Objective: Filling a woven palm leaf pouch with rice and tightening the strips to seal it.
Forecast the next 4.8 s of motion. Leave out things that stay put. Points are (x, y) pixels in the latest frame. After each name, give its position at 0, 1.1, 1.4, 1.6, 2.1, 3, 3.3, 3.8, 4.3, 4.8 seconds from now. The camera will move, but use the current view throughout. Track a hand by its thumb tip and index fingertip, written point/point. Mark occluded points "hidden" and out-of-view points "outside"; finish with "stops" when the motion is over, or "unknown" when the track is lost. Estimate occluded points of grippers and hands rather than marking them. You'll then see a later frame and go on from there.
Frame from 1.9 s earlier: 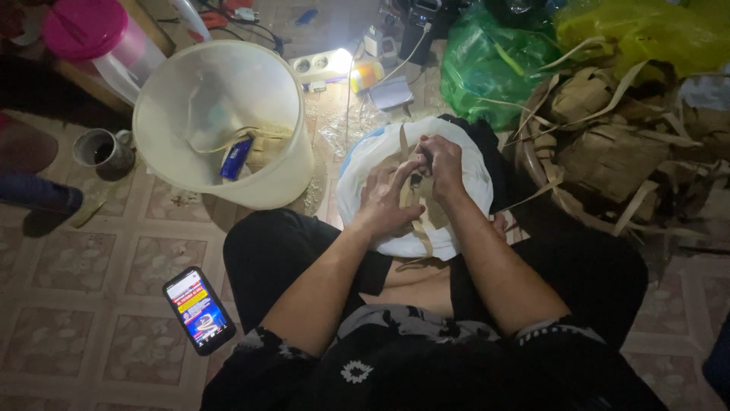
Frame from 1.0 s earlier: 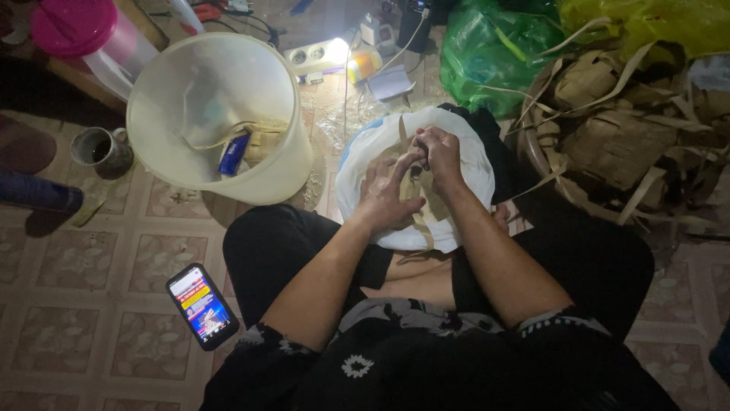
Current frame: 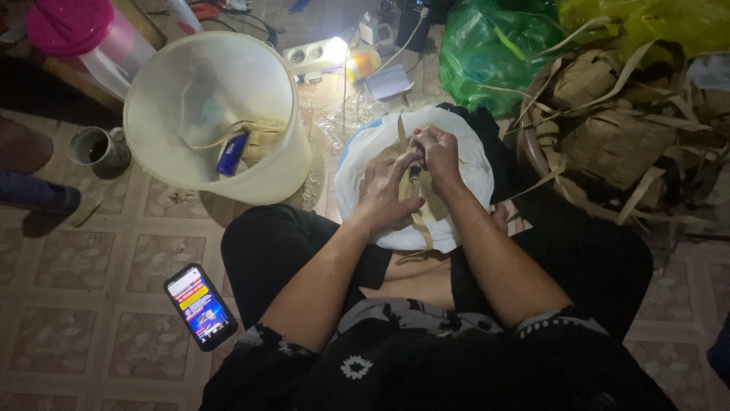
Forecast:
right hand: (419, 132)/(413, 144) (417, 133)/(412, 144) (414, 135)/(410, 146) (412, 134)/(408, 146) (412, 137)/(409, 147) (411, 140)/(407, 147) (411, 140)/(407, 147) (417, 140)/(414, 146) (407, 152)/(406, 157) (432, 129)/(424, 139)

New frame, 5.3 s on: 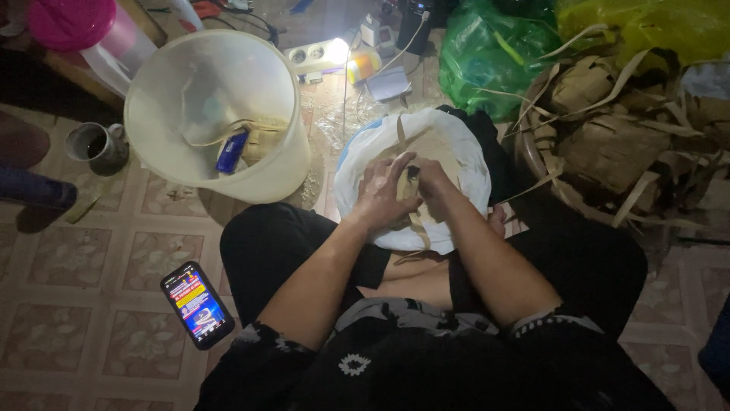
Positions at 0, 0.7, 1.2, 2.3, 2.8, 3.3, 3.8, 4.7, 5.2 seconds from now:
right hand: (418, 163)/(417, 163) (435, 129)/(426, 140) (415, 155)/(410, 160) (415, 152)/(408, 149) (416, 154)/(406, 155) (414, 153)/(408, 158) (415, 148)/(408, 154) (416, 150)/(409, 155) (420, 152)/(406, 161)

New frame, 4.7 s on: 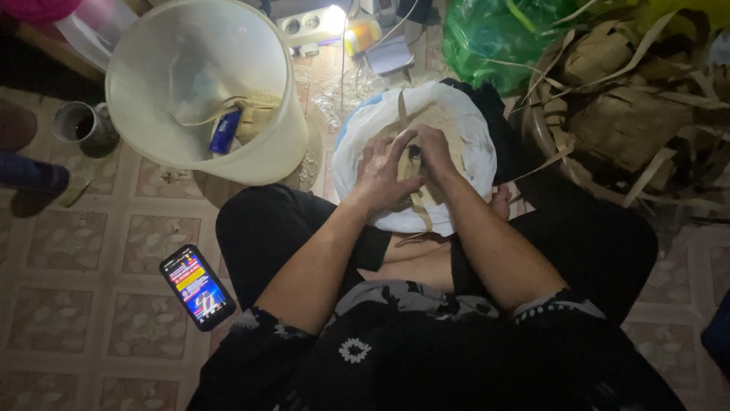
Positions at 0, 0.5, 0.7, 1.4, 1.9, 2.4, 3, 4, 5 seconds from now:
right hand: (416, 126)/(409, 132) (420, 128)/(406, 138) (424, 133)/(412, 140) (421, 132)/(413, 142) (419, 126)/(418, 130) (401, 141)/(405, 143) (431, 106)/(424, 111) (426, 107)/(422, 110) (412, 129)/(416, 131)

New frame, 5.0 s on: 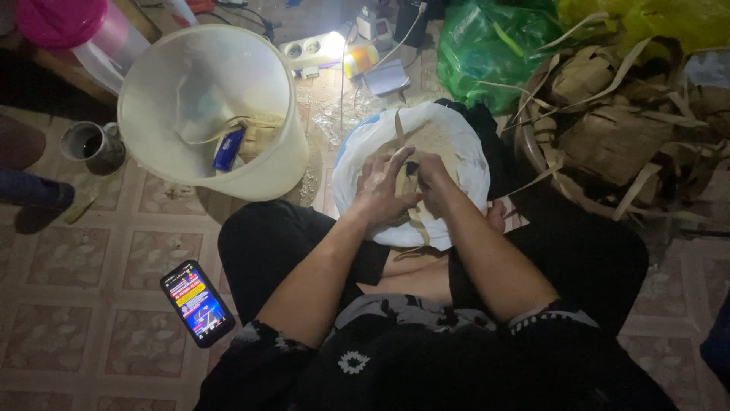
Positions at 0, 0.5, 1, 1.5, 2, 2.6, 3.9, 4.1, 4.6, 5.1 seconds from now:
right hand: (411, 149)/(414, 150) (429, 124)/(420, 134) (418, 145)/(413, 147) (430, 124)/(422, 133) (413, 148)/(407, 153) (433, 125)/(421, 137) (414, 148)/(405, 155) (413, 151)/(404, 156) (431, 123)/(424, 128) (409, 148)/(403, 156)

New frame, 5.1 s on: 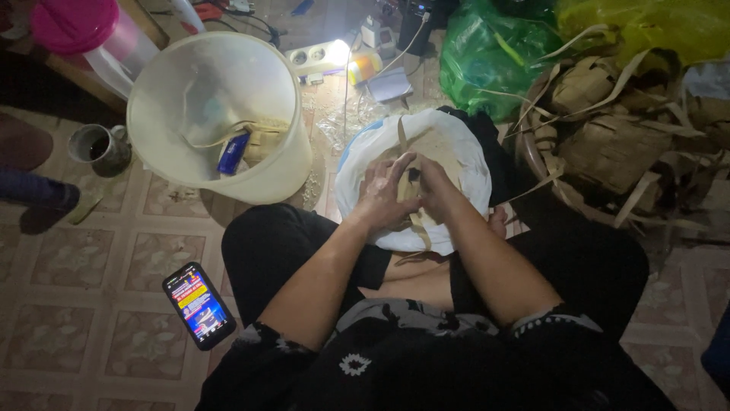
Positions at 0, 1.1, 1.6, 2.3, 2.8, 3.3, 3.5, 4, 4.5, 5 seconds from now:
right hand: (410, 153)/(403, 161) (412, 154)/(404, 160) (413, 148)/(407, 146) (414, 148)/(404, 152) (412, 151)/(401, 160) stops

